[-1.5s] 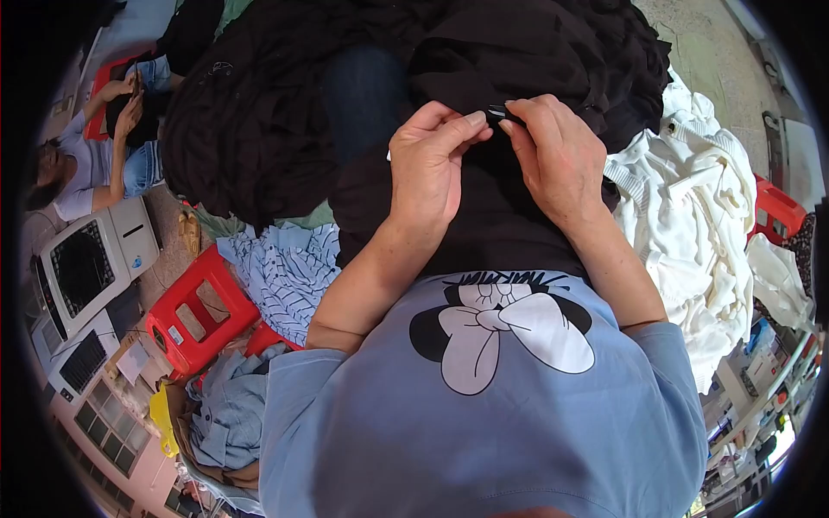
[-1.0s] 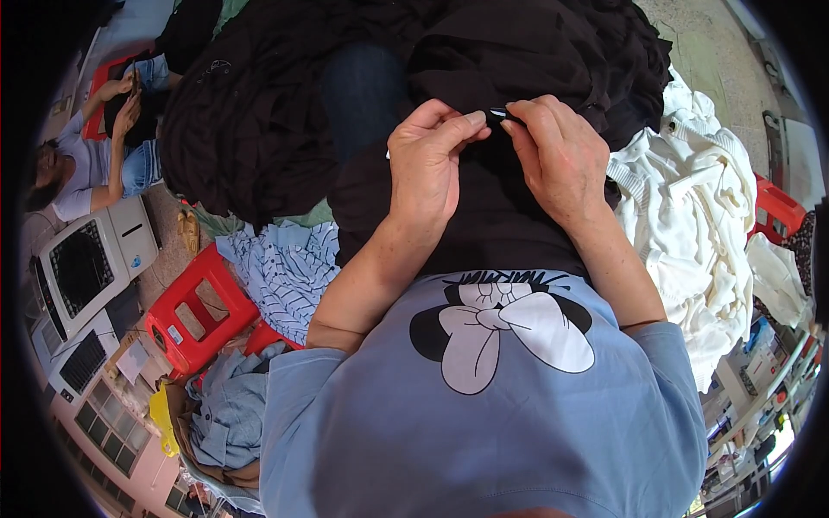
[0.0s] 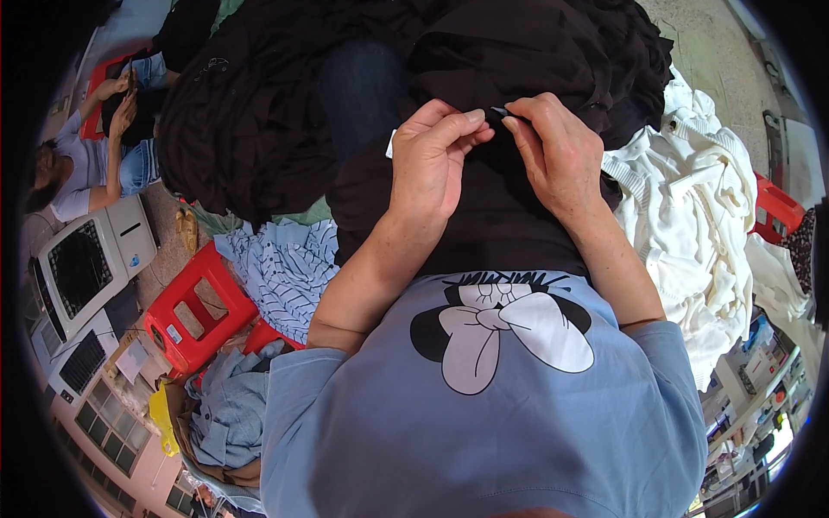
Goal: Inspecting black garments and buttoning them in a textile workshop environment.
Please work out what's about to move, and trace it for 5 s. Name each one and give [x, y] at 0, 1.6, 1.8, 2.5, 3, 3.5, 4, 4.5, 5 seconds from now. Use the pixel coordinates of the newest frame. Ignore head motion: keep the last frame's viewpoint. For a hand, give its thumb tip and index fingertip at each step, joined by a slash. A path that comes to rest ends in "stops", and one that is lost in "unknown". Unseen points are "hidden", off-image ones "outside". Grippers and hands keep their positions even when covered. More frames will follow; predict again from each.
small black thread snips: [503, 113] [544, 98] [577, 94] [590, 162] [568, 131] [561, 127] [576, 121] [580, 28] [423, 121]
black buttoned garment: hidden [502, 98] [502, 98] [521, 97] [523, 102] [521, 105] [520, 97] [502, 67] [489, 37]
right hand: [507, 124]/[515, 113] [530, 113]/[541, 99] [568, 103]/[576, 84] [584, 154]/[584, 133] [566, 139]/[578, 124] [562, 133]/[573, 125] [574, 127]/[579, 118] [565, 43]/[569, 12] [430, 111]/[416, 90]

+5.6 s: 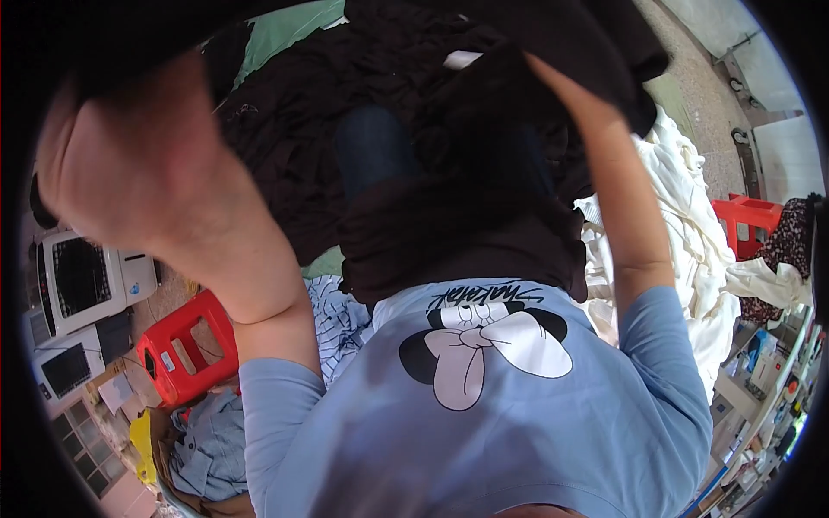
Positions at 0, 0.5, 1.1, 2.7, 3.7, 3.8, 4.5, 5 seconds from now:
small black thread snips: hidden hidden hidden hidden hidden hidden [447, 111] [436, 76]
black buttoned garment: [466, 26] [454, 228] [466, 249] stops
black buttoned garment: hidden hidden [544, 57] [484, 1] [493, 135] [458, 100] [396, 114] [386, 92]
right hand: [545, 76]/[541, 60] [616, 222]/[615, 211] [519, 55]/[526, 44] unknown

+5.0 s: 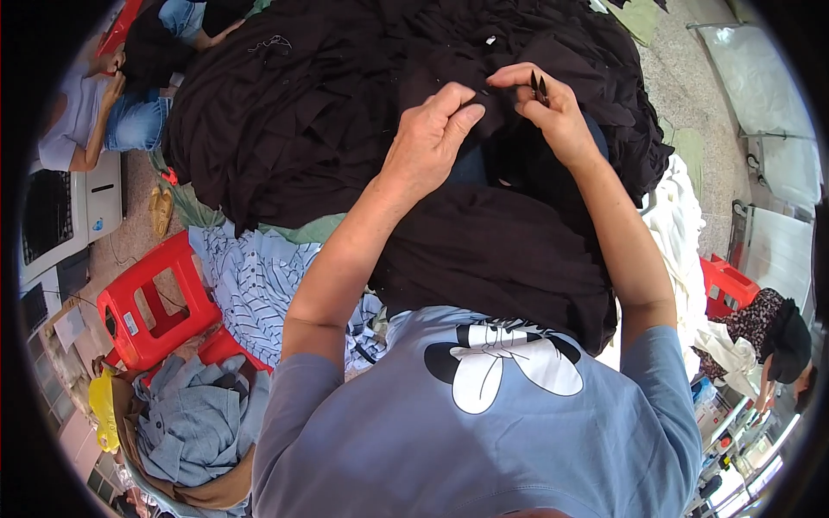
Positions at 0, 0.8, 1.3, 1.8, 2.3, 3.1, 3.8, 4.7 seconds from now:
small black thread snips: [539, 89] hidden hidden [577, 161] [560, 224] [567, 187] [563, 185] [574, 202]
black buttoned garment: [479, 84] [532, 74] [527, 162] [503, 158] [542, 144] [553, 156] [553, 155] [545, 150]

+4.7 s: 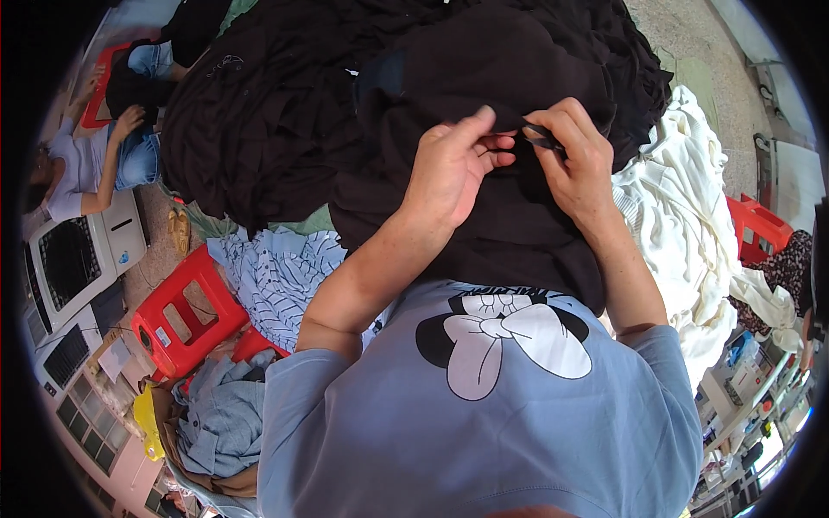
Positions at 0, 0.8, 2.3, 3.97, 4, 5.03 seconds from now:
small black thread snips: [541, 137] [509, 119] [556, 122] [613, 103] [621, 97] hidden
black buttoned garment: [492, 88] [493, 89] [488, 91] [490, 95] [494, 97] [597, 80]
left hand: [483, 113]/[498, 122] [477, 121]/[490, 128] [466, 125]/[479, 131] [468, 159]/[473, 157] [466, 167]/[469, 164] unknown
right hand: [538, 141]/[533, 114] [516, 130]/[525, 111] [528, 127]/[544, 99] [577, 94]/[604, 77] [587, 84]/[618, 69] [439, 184]/[394, 149]

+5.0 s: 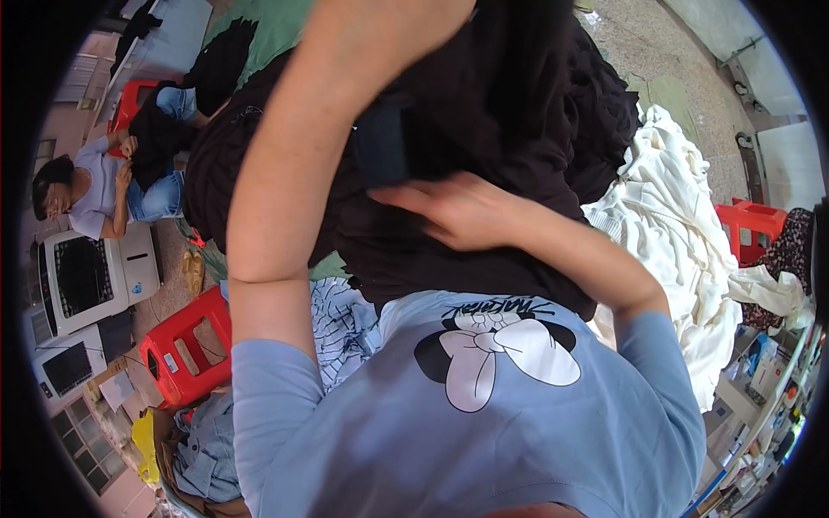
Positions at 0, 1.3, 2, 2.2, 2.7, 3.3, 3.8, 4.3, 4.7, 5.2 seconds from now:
small black thread snips: hidden [544, 72] [491, 35] [514, 11] hidden hidden hidden [567, 142] [559, 142] [547, 142]
black buttoned garment: [499, 91] [459, 241] [459, 241] [459, 241] [459, 241] hidden hidden hidden hidden hidden
black buttoned garment: hidden [411, 101] [374, 30] [452, 2] [583, 35] [460, 139] [462, 169] [452, 163] [453, 165] [461, 169]
left hand: outside [386, 119]/[375, 104] outside outside [479, 104]/[472, 67] [315, 60]/[318, 24] [414, 191]/[411, 148] [333, 100]/[346, 105] [370, 159]/[361, 121] [378, 203]/[374, 158]
right hand: [424, 215]/[384, 185] [530, 79]/[519, 75] [451, 52]/[459, 20] [454, 27]/outside unknown

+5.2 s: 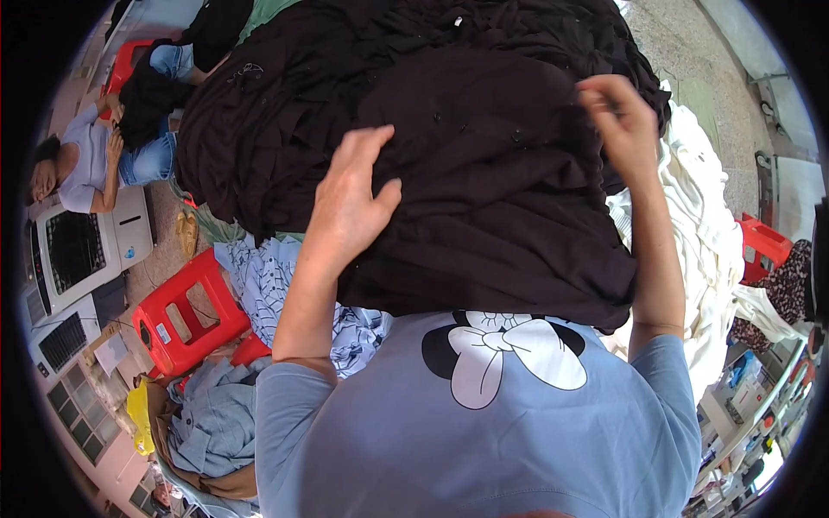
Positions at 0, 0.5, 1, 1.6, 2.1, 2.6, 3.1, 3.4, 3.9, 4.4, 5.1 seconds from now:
small black thread snips: [587, 137] [574, 136] [563, 120] [535, 126] [521, 191] [523, 135] [515, 131] stops
black buttoned garment: [486, 149] [495, 155] [475, 155] [468, 152] [484, 153] [489, 158] [493, 164] stops
left hand: [391, 180]/[391, 128] [460, 133]/[477, 118] [410, 139]/[419, 121] [392, 123]/[390, 104] [481, 124]/[473, 142] [471, 123]/[465, 140] [476, 125]/[471, 141] stops
right hand: [590, 95]/[588, 87] [542, 153]/[547, 145] [536, 129]/[532, 126] [520, 131]/[519, 116] [527, 165]/[521, 152] [524, 145]/[536, 128] [518, 138]/[530, 131] [522, 138]/[532, 130] [518, 137]/[530, 127] [522, 134]/[531, 126] [514, 133]/[530, 128]

